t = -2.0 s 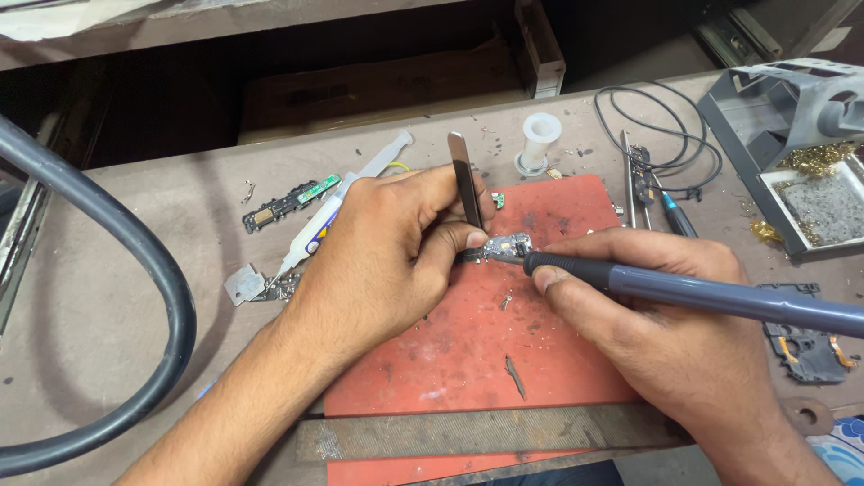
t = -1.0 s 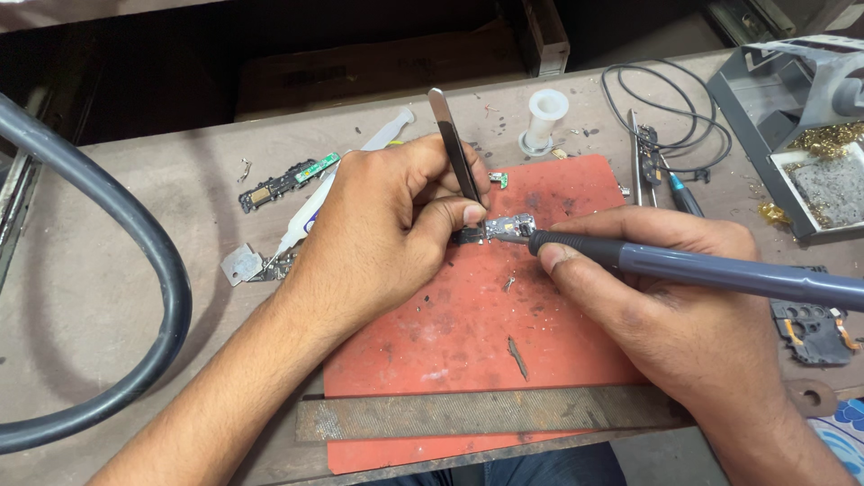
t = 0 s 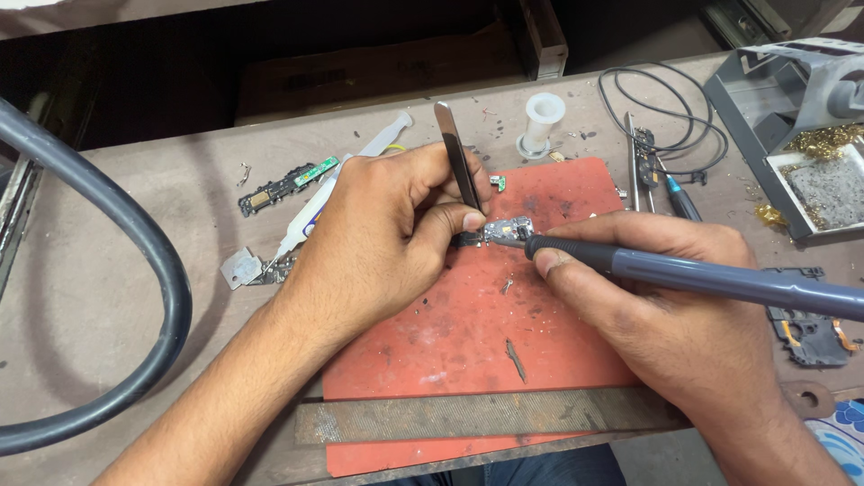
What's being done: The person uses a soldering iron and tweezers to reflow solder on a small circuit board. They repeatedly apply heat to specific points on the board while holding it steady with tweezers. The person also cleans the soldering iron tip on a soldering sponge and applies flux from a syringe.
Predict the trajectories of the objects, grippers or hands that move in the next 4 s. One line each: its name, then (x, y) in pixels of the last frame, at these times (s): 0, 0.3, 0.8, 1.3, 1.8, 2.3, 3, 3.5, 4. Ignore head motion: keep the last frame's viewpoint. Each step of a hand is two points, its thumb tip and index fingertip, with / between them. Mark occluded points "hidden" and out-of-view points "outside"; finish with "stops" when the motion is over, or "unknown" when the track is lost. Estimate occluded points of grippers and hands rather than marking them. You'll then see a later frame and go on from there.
black and silver tweezers: (459, 165) (460, 163) (460, 162) (462, 165) (461, 162) (457, 160) (448, 156) stops
left hand: (471, 213)/(480, 202) (471, 212)/(480, 198) (474, 214)/(483, 200) (474, 214)/(482, 200) (475, 213)/(480, 201) (472, 211)/(478, 202) (464, 205)/(469, 193) stops

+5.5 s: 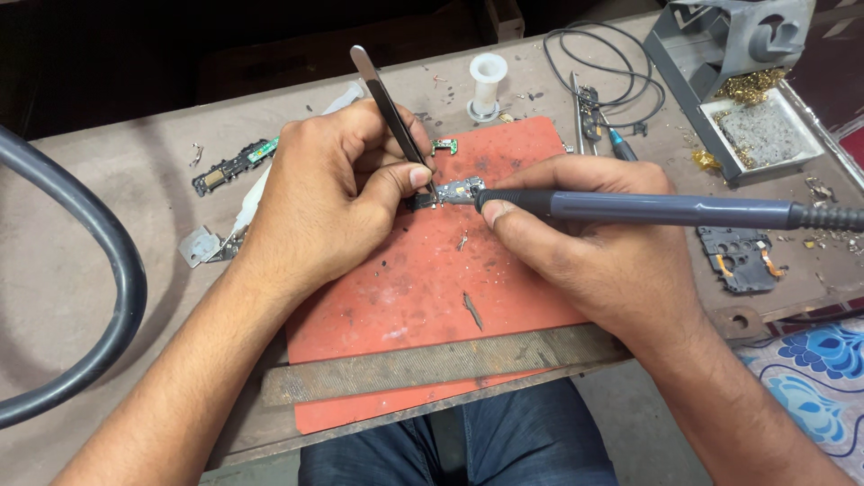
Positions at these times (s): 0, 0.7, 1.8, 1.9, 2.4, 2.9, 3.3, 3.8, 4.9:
blue-grey soldering iron: (637, 209) (640, 210) (644, 210) (641, 205) (620, 202) (625, 201) (629, 204) (627, 206) (623, 213)

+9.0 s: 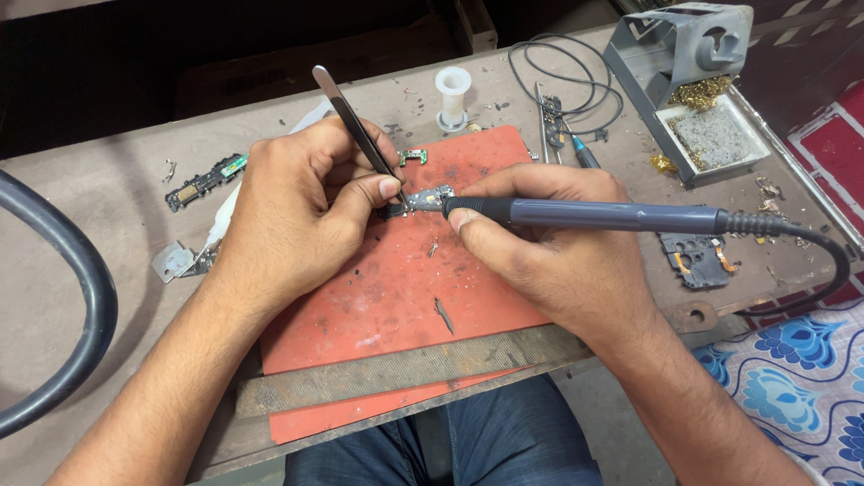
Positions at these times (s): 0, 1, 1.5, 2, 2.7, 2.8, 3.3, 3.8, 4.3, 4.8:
right hand: (466, 219)/(467, 212) (462, 225)/(462, 205) (485, 210)/(467, 189) (481, 224)/(469, 211) stops

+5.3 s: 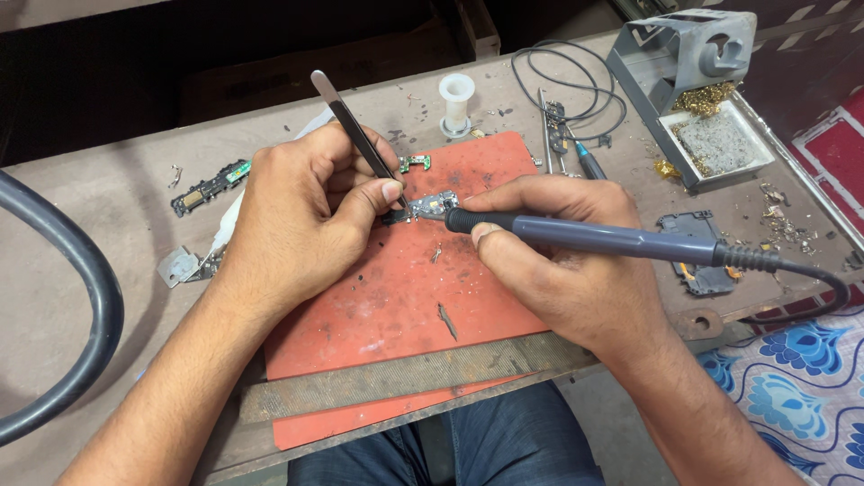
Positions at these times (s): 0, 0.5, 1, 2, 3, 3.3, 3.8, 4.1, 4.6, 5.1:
blue-grey soldering iron: (587, 238) (587, 238) (587, 238) (587, 235) (589, 235) (590, 235) (592, 234) (598, 233) (605, 231) (788, 172)
black and silver tweezers: (362, 142) (363, 142) (364, 142) (365, 142) (365, 142) (364, 142) (364, 141) (364, 141) (352, 135) (403, 90)
left hand: (384, 183)/(388, 174) (386, 185)/(389, 174) (388, 186)/(388, 176) (387, 184)/(388, 173) (389, 185)/(390, 177) (390, 184)/(391, 176) (387, 183)/(391, 174) (387, 183)/(391, 174) (381, 179)/(387, 163) (434, 146)/(445, 110)
right hand: (486, 233)/(470, 216) (488, 233)/(469, 216) (489, 232)/(470, 216) (487, 232)/(471, 217) (487, 231)/(472, 218) (488, 232)/(473, 220) (489, 229)/(473, 213) (493, 225)/(478, 206) (499, 220)/(481, 204) (701, 160)/(672, 132)

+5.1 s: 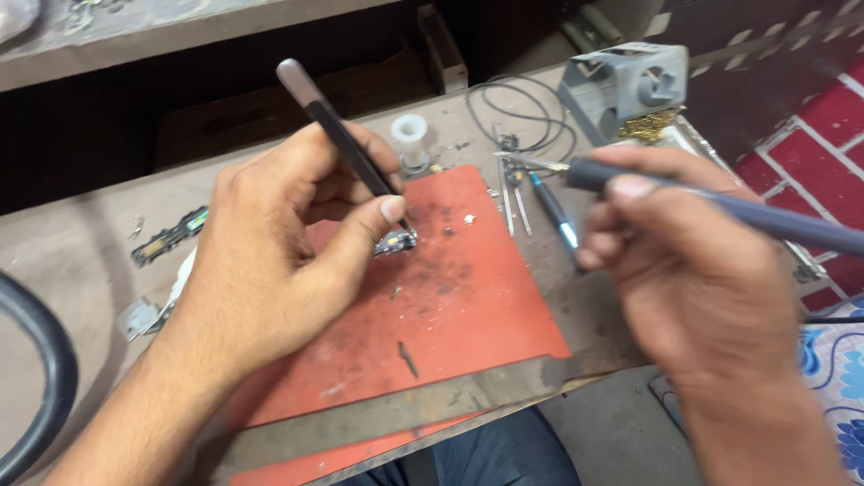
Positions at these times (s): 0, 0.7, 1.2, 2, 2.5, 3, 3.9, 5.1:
blue-grey soldering iron: (722, 207) outside (835, 109) (820, 138) (843, 142) (823, 148) (785, 178) (641, 143)
black and silver tweezers: (350, 147) (638, 45) (664, 62) (661, 72) (664, 74) (660, 75) (427, 44) (404, 121)
left hand: (384, 198)/(392, 163) (595, 75)/(633, 53) (592, 92)/(627, 68) (601, 86)/(615, 83) (596, 91)/(615, 87) (596, 97)/(609, 92) (426, 106)/(442, 77) (415, 155)/(414, 122)
right hand: (643, 196)/(616, 169) (745, 99)/(737, 99) (709, 104)/(700, 106) (713, 105)/(709, 108) (733, 109)/(721, 113) (710, 105)/(702, 113) (722, 155)/(672, 160) (546, 141)/(544, 148)

